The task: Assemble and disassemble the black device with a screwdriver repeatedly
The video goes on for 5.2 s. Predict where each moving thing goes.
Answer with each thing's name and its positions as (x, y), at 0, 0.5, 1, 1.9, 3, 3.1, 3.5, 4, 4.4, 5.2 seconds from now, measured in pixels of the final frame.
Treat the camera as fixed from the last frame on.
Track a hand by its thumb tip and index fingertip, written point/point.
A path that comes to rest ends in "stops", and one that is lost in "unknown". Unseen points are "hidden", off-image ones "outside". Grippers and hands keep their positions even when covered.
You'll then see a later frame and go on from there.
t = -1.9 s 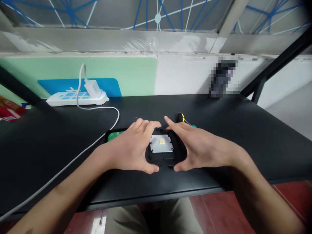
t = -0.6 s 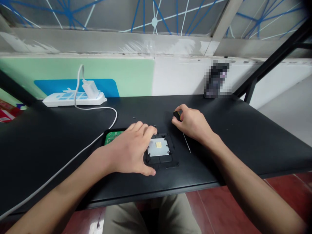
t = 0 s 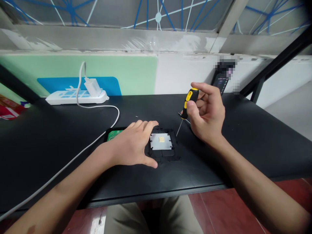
black and yellow screwdriver: (186, 109) (184, 106) (180, 107) (179, 108) (175, 113) (175, 113) (178, 112) (172, 111) (175, 111) (176, 111)
left hand: (157, 166)/(158, 126) (158, 165)/(155, 128) (158, 165)/(156, 134) stops
right hand: (190, 102)/(191, 83) (186, 105)/(207, 72) (181, 106)/(194, 75) (177, 111)/(191, 88) (175, 107)/(182, 93) (175, 106)/(182, 93) (187, 102)/(184, 93) (185, 105)/(176, 91) (172, 108)/(179, 95) (190, 103)/(183, 90)

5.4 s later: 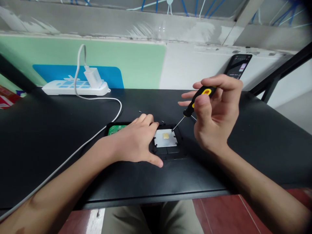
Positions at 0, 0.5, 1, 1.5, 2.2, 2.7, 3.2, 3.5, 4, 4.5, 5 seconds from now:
right hand: (196, 98)/(200, 86) (195, 95)/(204, 79) (199, 99)/(200, 81) (195, 101)/(206, 73) (183, 105)/(200, 84) (207, 98)/(205, 79) (174, 110)/(197, 84) (188, 103)/(204, 83) (195, 103)/(200, 82) (212, 99)/(208, 79) (184, 104)/(204, 78)

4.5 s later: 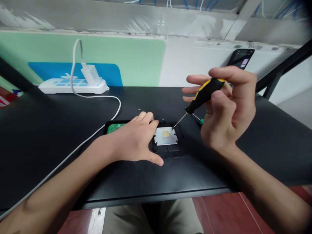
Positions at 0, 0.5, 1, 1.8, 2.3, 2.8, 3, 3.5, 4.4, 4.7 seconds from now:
black and yellow screwdriver: (197, 101) (196, 98) (195, 103) (198, 101) (198, 98) (202, 93) (195, 94) (184, 99) (186, 99) (187, 98)
left hand: (164, 164)/(156, 130) (164, 163)/(157, 129) (164, 163)/(158, 129) (165, 163)/(158, 131) (165, 163)/(159, 131) (165, 164)/(160, 129) (165, 164)/(159, 130) (164, 165)/(158, 127) (162, 163)/(161, 122) (161, 163)/(159, 128)
right hand: (215, 93)/(210, 72) (185, 101)/(207, 71) (192, 99)/(209, 74) (219, 93)/(215, 70) (206, 96)/(218, 66) (211, 88)/(236, 63) (202, 87)/(218, 73) (188, 94)/(200, 84) (195, 87)/(203, 83) (197, 87)/(206, 82)

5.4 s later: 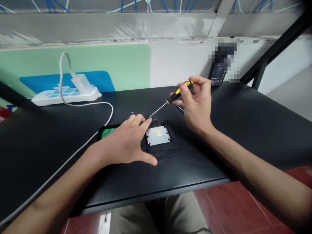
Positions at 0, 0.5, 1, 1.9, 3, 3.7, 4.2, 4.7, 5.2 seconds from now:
black and yellow screwdriver: (174, 97) (174, 97) (173, 99) (184, 93) (184, 103) (183, 104) (180, 106) (179, 110) (178, 113)
left hand: (157, 162)/(153, 121) (156, 161)/(154, 127) (156, 161)/(154, 130) (155, 162)/(150, 130) stops
right hand: (182, 84)/(190, 81) (182, 86)/(190, 81) (179, 87)/(186, 83) (190, 78)/(202, 73) (184, 91)/(192, 75) (182, 95)/(191, 74) (188, 95)/(189, 78) (186, 102)/(184, 87) (180, 98)/(181, 88)

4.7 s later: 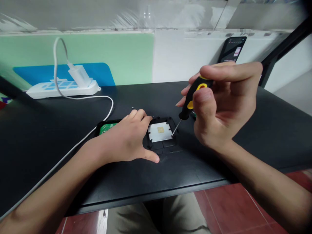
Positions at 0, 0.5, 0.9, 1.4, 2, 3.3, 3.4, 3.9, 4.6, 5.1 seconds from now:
black and yellow screwdriver: (189, 103) (188, 106) (190, 102) (191, 104) (194, 103) (195, 104) (191, 109) (194, 105) (195, 102) (192, 103)
right hand: (199, 93)/(197, 75) (191, 89)/(194, 75) (207, 88)/(199, 76) (207, 91)/(193, 78) (182, 102)/(196, 79) (182, 104)/(201, 79) (191, 99)/(204, 75) (198, 110)/(213, 78) (207, 103)/(201, 73) (208, 92)/(206, 69)

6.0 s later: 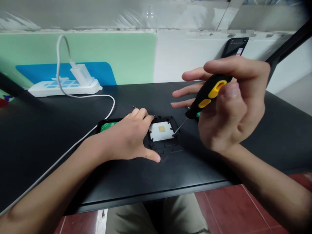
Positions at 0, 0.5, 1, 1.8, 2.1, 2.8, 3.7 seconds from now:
black and yellow screwdriver: (200, 101) (199, 100) (200, 98) (195, 102) (198, 99) (194, 103) (201, 88)
right hand: (224, 91)/(214, 63) (224, 86)/(214, 59) (215, 93)/(216, 56) (203, 91)/(201, 67) (222, 92)/(216, 55) (204, 88)/(203, 62) (217, 72)/(227, 42)

